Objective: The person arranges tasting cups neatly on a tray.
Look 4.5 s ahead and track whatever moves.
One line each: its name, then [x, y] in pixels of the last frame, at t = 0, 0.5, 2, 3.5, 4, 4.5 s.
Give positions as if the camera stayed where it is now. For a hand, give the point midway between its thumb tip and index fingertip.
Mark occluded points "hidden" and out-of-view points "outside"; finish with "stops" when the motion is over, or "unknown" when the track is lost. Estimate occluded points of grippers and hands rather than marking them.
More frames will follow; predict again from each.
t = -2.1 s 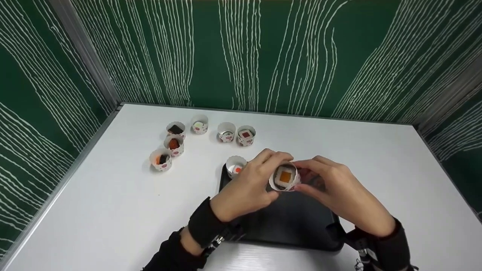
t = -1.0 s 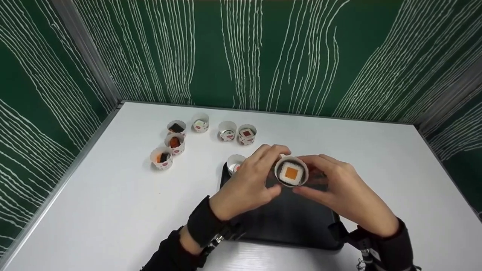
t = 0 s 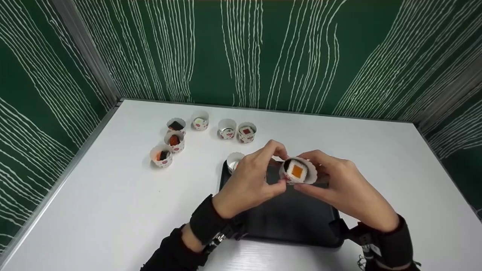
paper cup with orange-centered square sushi roll: [298, 172] [300, 171] [300, 177] [272, 164] [267, 165] [264, 165]
left hand: [294, 168] [294, 172] [296, 173] [267, 145] stops
right hand: [304, 175] [306, 173] [304, 178] [277, 164] [271, 163] [269, 165]

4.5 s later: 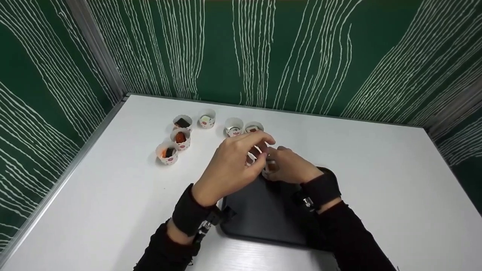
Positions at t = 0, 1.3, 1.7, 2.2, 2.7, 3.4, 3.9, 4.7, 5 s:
left hand: [279, 148] [283, 153] [285, 156] [291, 161] [272, 160] [193, 139] [181, 145] [179, 147] [178, 148]
right hand: [276, 167] [283, 163] [295, 164] [309, 166] [327, 165] [341, 169] [343, 170] stops

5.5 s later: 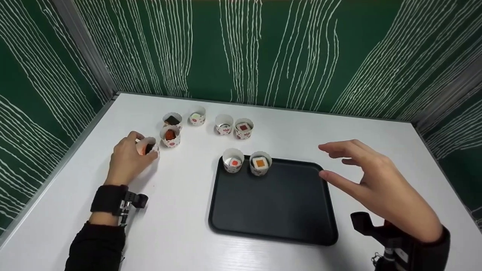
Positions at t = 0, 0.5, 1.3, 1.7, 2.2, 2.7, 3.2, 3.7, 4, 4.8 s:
paper cup with seaweed-banded salmon sushi: [148, 148] [149, 146] [171, 138] [188, 136] [212, 135] [238, 141] [261, 150] [276, 157] [280, 163] [286, 166]
left hand: [160, 145] [161, 144] [183, 138] [201, 135] [225, 134] [252, 140] [273, 149] [287, 156] [292, 163] [299, 166]
right hand: [330, 161] [330, 160] [331, 161] [330, 160] [329, 158] [327, 157] [326, 156] [325, 156] [321, 157] [310, 166]

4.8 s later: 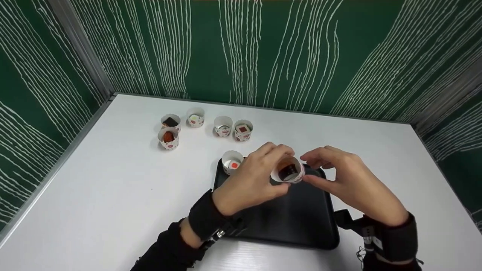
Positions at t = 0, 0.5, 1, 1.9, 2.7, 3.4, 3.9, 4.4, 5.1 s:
paper cup with seaweed-banded salmon sushi: [288, 170] [290, 169] [290, 166] [295, 165] [301, 167] [303, 166] [304, 168] stops

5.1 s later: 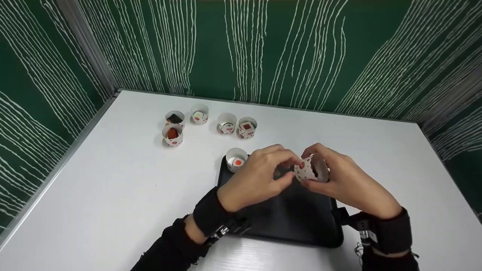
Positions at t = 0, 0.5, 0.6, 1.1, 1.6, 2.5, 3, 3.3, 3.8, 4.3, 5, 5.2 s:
paper cup with seaweed-banded salmon sushi: [311, 169] [305, 170] [303, 170] [295, 170] [291, 169] stops
left hand: [306, 167] [291, 151] [289, 148] [282, 142] [281, 143] [282, 142] [283, 143] [284, 144] [285, 147] [289, 151] [262, 135] [248, 126]
right hand: [311, 170] [308, 171] [307, 171] [300, 170] [298, 171] [294, 171] [292, 169] [295, 160] [306, 154] [323, 151] [329, 153] [332, 153]

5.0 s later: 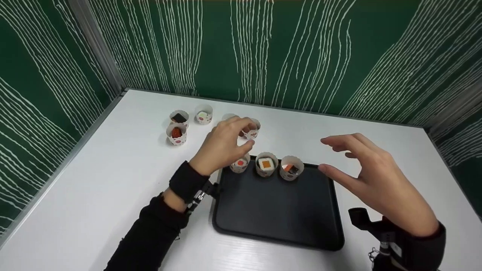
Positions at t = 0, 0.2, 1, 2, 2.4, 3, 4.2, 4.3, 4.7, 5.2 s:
paper cup with red roe sushi: [176, 134] [176, 134] hidden [180, 132] [179, 131] [174, 133] [208, 127] [213, 126] [241, 129] [267, 131]
left hand: [264, 135] [250, 126] [200, 121] [187, 129] [188, 129] [185, 133] [219, 127] [225, 126] [252, 127] [279, 130]

